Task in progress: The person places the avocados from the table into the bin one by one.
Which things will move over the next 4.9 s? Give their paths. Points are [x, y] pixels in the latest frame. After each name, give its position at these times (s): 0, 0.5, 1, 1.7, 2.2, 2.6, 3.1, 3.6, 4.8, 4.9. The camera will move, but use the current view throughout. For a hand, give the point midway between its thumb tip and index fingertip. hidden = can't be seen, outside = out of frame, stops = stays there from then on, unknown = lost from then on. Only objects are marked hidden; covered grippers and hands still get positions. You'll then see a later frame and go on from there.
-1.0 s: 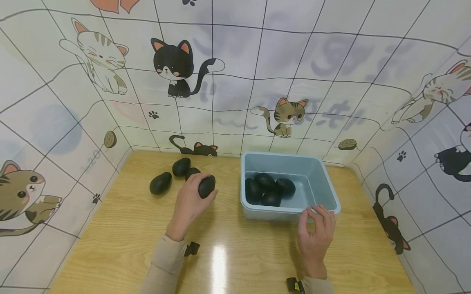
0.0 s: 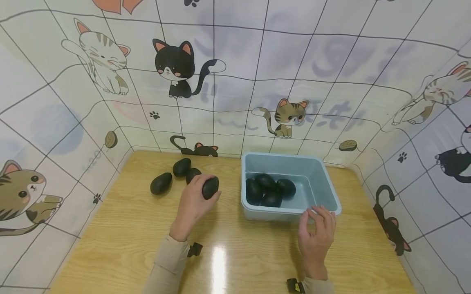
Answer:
dark green avocado: [210, 188] [213, 188] [218, 189] [223, 189] [226, 188] [229, 187] [233, 187] [237, 187] [250, 183] [252, 183]
left hand: [220, 185] [223, 186] [228, 186] [233, 186] [236, 185] [238, 185] [242, 183] [247, 184] [261, 181] [263, 181]

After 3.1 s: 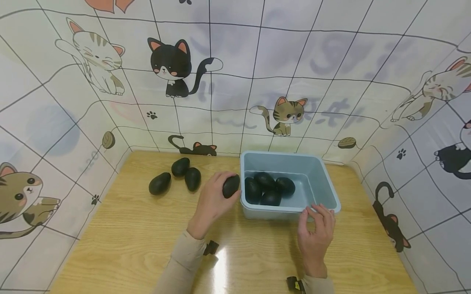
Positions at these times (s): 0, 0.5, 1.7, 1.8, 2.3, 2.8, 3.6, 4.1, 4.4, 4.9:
dark green avocado: [231, 186] [235, 186] [249, 182] [250, 182] [259, 184] [263, 187] [267, 185] [261, 186] [257, 187] [251, 187]
left hand: [241, 183] [245, 183] [260, 180] [261, 180] [269, 183] [273, 185] [277, 182] [271, 183] [267, 183] [259, 182]

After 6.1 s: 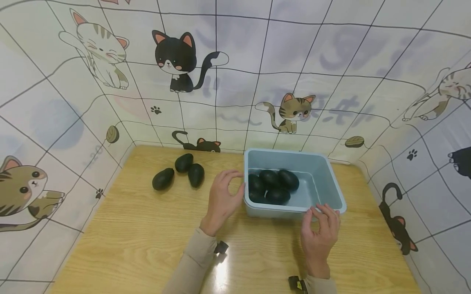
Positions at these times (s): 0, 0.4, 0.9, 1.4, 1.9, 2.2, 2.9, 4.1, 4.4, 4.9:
left hand: [246, 180] [241, 180] [234, 180] [231, 179] [224, 176] [221, 176] [212, 174] [204, 172] stops

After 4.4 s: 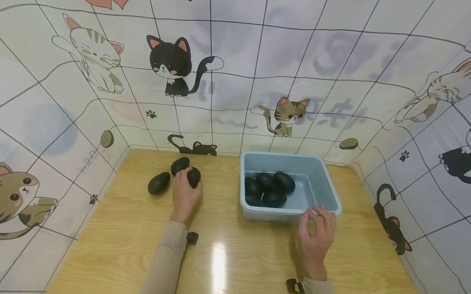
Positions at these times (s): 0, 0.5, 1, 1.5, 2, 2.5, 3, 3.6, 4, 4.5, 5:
dark green avocado: [194, 177] [195, 178] [195, 178] [196, 180] [196, 179] [199, 177] [203, 177] [208, 178] [211, 178] [214, 177] [223, 176]
left hand: [199, 175] [199, 175] [199, 176] [199, 178] [200, 177] [204, 175] [208, 175] [213, 175] [217, 176] [221, 175] [229, 173]

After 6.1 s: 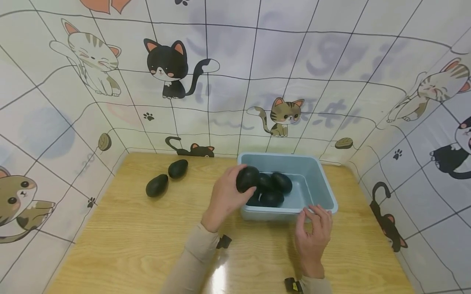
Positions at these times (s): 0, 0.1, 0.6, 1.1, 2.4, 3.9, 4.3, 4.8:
dark green avocado: [247, 179] [249, 179] [260, 179] [296, 200] stops
left hand: [254, 177] [255, 177] [266, 177] [256, 176] [234, 180] [211, 180] [203, 179] [193, 179]

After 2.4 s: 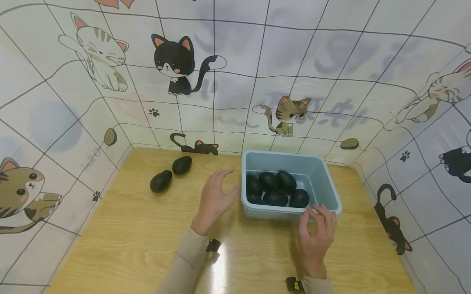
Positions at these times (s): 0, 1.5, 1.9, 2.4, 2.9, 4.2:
left hand: [238, 178] [215, 178] [207, 176] [197, 176] [183, 175] [162, 178]

